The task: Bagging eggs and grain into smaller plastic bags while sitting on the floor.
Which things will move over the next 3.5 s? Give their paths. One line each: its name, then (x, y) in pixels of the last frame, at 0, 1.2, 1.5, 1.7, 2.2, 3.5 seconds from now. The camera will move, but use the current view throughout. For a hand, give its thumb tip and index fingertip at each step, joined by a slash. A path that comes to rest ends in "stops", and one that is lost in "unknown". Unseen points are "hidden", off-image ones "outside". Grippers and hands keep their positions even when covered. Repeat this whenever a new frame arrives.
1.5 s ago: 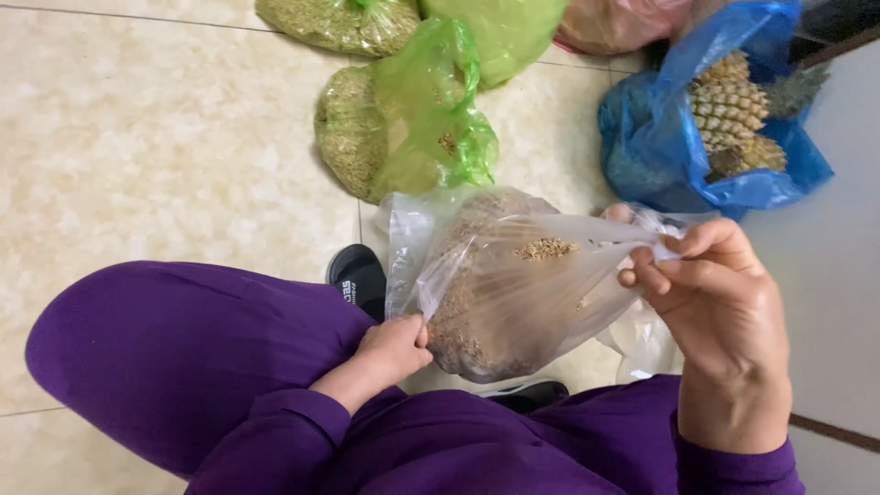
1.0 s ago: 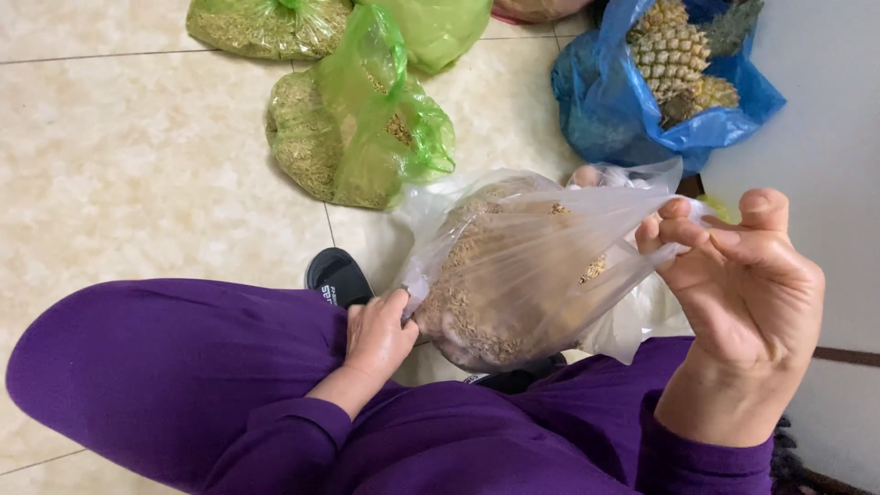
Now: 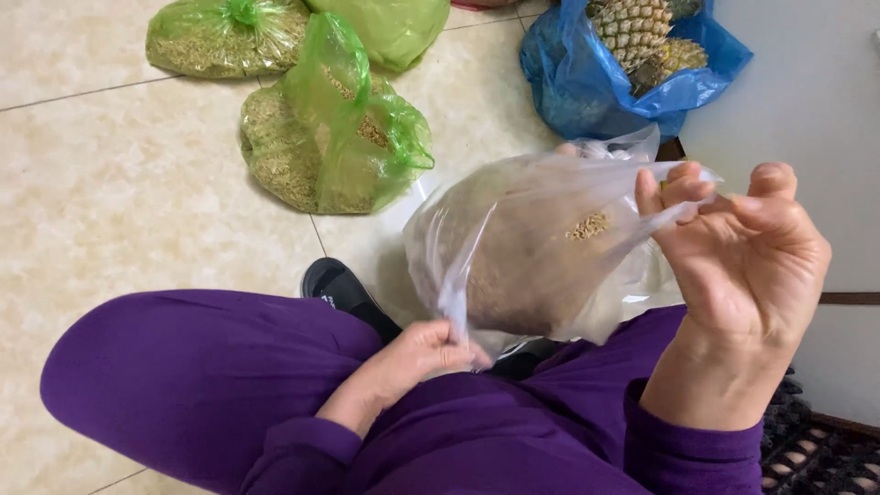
clear plastic bag of grain: (523, 247) (481, 247) (471, 224) (467, 217) (491, 251) (500, 256)
left hand: (468, 352)/(477, 353) (504, 340)/(502, 348) (534, 299)/(538, 303) (524, 275)/(518, 288) (527, 198)/(540, 154) (592, 248)/(570, 231)
right hand: (735, 201)/(770, 178) (595, 194)/(601, 191) (581, 190)/(588, 188) (581, 198)/(592, 193) (568, 217)/(576, 207) (572, 285)/(609, 245)

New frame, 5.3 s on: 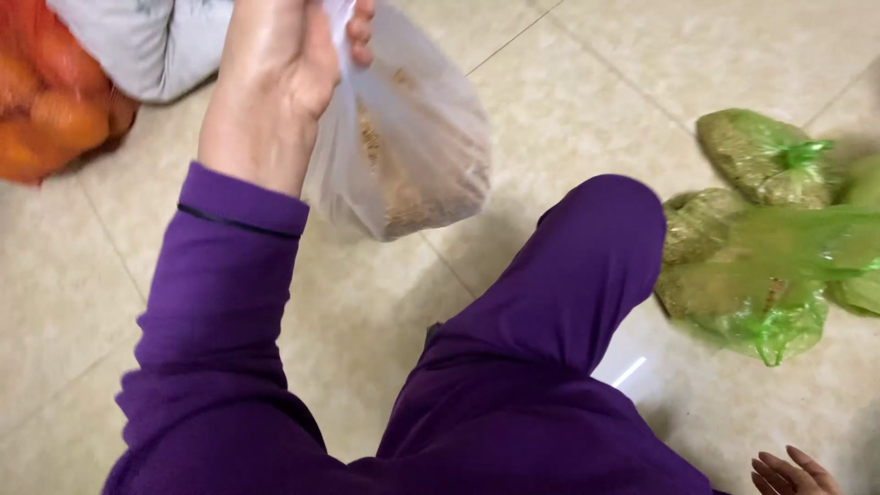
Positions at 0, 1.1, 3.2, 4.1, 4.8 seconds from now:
clear plastic bag of grain: (401, 138) (236, 384) hidden hidden hidden
left hand: outside (107, 387)/(119, 372) (675, 337)/(649, 311) outside outside
right hand: (789, 460)/(789, 449) (759, 362)/(739, 382) outside outside outside

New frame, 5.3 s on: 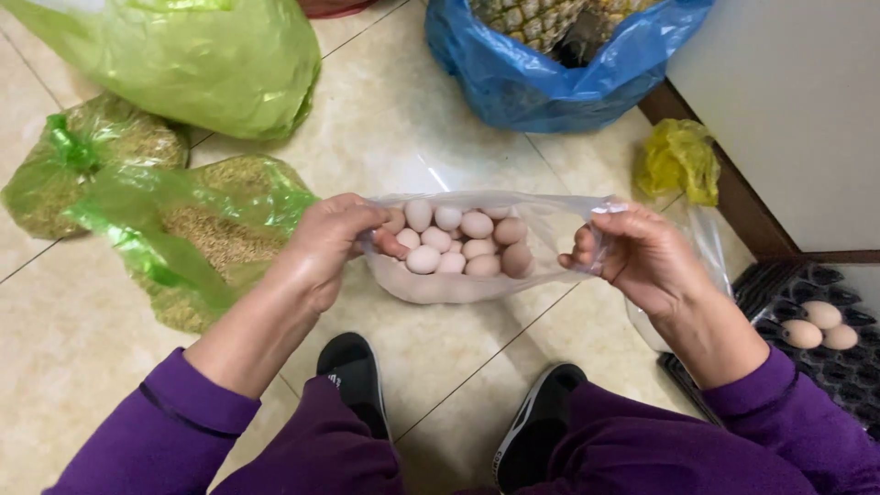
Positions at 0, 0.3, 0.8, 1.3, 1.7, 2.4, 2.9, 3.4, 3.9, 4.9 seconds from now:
clear plastic bag of eggs: (461, 245) (401, 255) (407, 253) (406, 255) (403, 254) (425, 253) (420, 266) (284, 296) stops
untied green plastic bag of grain: (213, 237) (213, 237) (213, 237) (213, 237) (213, 237) (213, 237) (213, 237) (213, 237) (152, 266) (179, 230)
left hand: (390, 210)/(386, 219) (348, 215)/(352, 223) (361, 243)/(350, 201) (359, 254)/(347, 205) (354, 264)/(341, 213) (376, 257)/(391, 228) (396, 276)/(393, 235) (206, 257)/(40, 208) (67, 282)/outside outside
right hand: (602, 214)/(609, 220) (562, 213)/(568, 221) (552, 212)/(543, 199) (537, 230)/(545, 208) (471, 269)/(465, 228) (509, 293)/(471, 215) (504, 296)/(474, 218) (329, 273)/(319, 210) (249, 203)/(255, 205) (242, 336)/(267, 239)

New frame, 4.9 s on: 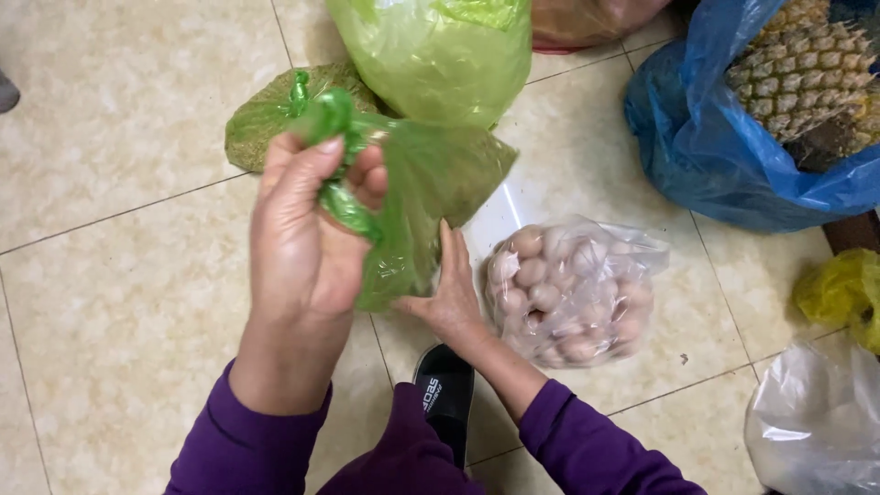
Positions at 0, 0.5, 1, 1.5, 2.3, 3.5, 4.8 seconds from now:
untied green plastic bag of grain: (419, 199) (384, 211) (388, 218) (386, 250) (375, 274) (380, 272) (389, 270)
left hand: (333, 146)/(320, 114) (281, 185)/(273, 151) (284, 174)/(273, 141) (272, 187)/(265, 153) (254, 247)/(248, 221) (276, 307)/(279, 255) (293, 296)/(292, 288)
right hand: (397, 305)/(446, 225) (440, 236)/(443, 233) (452, 263)/(456, 257) (444, 236)/(443, 218) (450, 340)/(422, 279) (461, 303)/(435, 245) (465, 298)/(435, 244)

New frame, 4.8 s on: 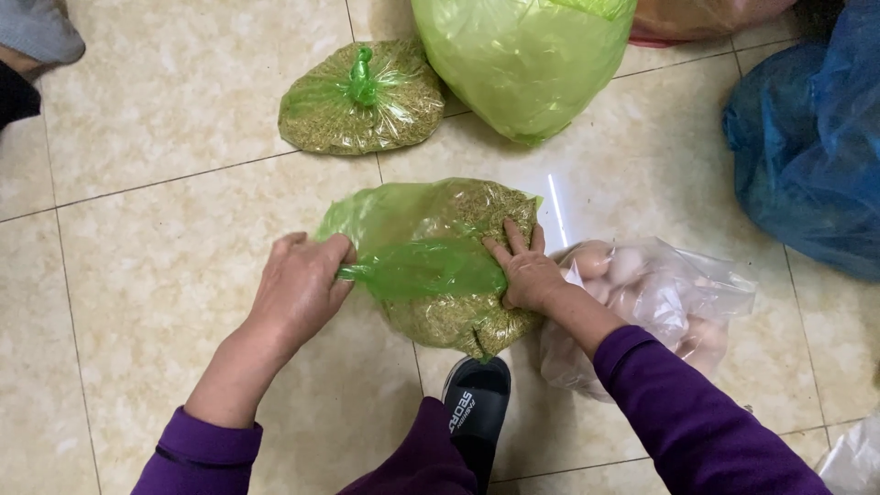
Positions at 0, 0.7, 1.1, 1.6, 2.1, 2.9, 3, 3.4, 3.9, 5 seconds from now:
clear plastic bag of eggs: (643, 311) (643, 311) (643, 311) (643, 311) (643, 311) (643, 311) (643, 311) (643, 311) (643, 311) (659, 281)
untied green plastic bag of grain: (443, 264) (433, 254) (478, 229) outside outside outside outside outside outside outside
left hand: (346, 279)/(346, 270) (314, 214)/(329, 196) (245, 152)/(257, 122) (743, 233)/(786, 245) (749, 389)/(741, 384) (733, 389)/(721, 374) (741, 377)/(730, 364) (730, 349)/(726, 338) (703, 392)/(701, 379) (714, 388)/(709, 373)
right hand: (512, 301)/(488, 241) (502, 270)/(494, 240) (625, 259)/(601, 176) outside outside outside outside outside outside/(802, 494) (712, 346)/(713, 327)

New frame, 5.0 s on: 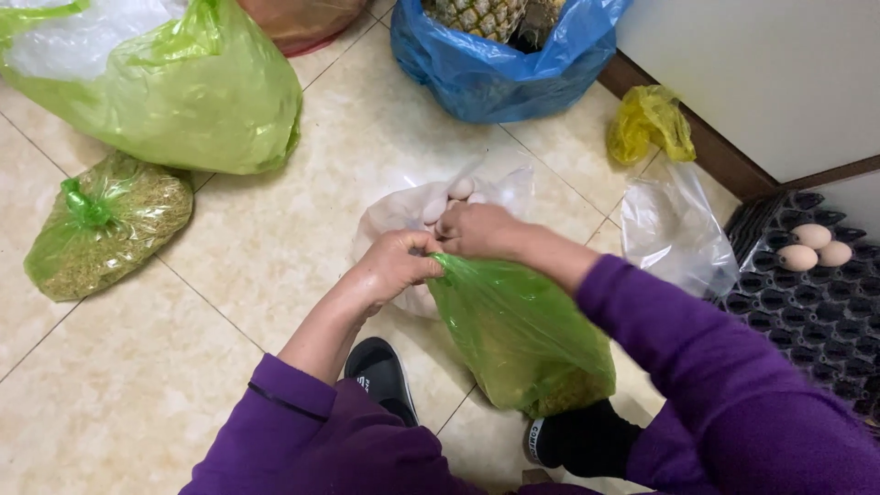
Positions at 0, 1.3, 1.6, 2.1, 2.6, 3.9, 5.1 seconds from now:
clear plastic bag of eggs: (429, 220) (440, 244) stops
untied green plastic bag of grain: (529, 333) (518, 320) (521, 329) (556, 335) (607, 307) (536, 227) (536, 200)
left hand: (447, 274)/(442, 265) (456, 266)/(451, 258) (458, 266)/(455, 256) (446, 247)/(445, 242) (423, 229)/(425, 225) (352, 216)/(354, 217) (374, 221)/(371, 226)
right hand: (456, 243)/(456, 229) (562, 346)/(571, 276) (555, 358)/(571, 300) (657, 364)/(650, 320) (780, 342)/(766, 252) (697, 195)/(668, 104) (685, 140)/(645, 56)

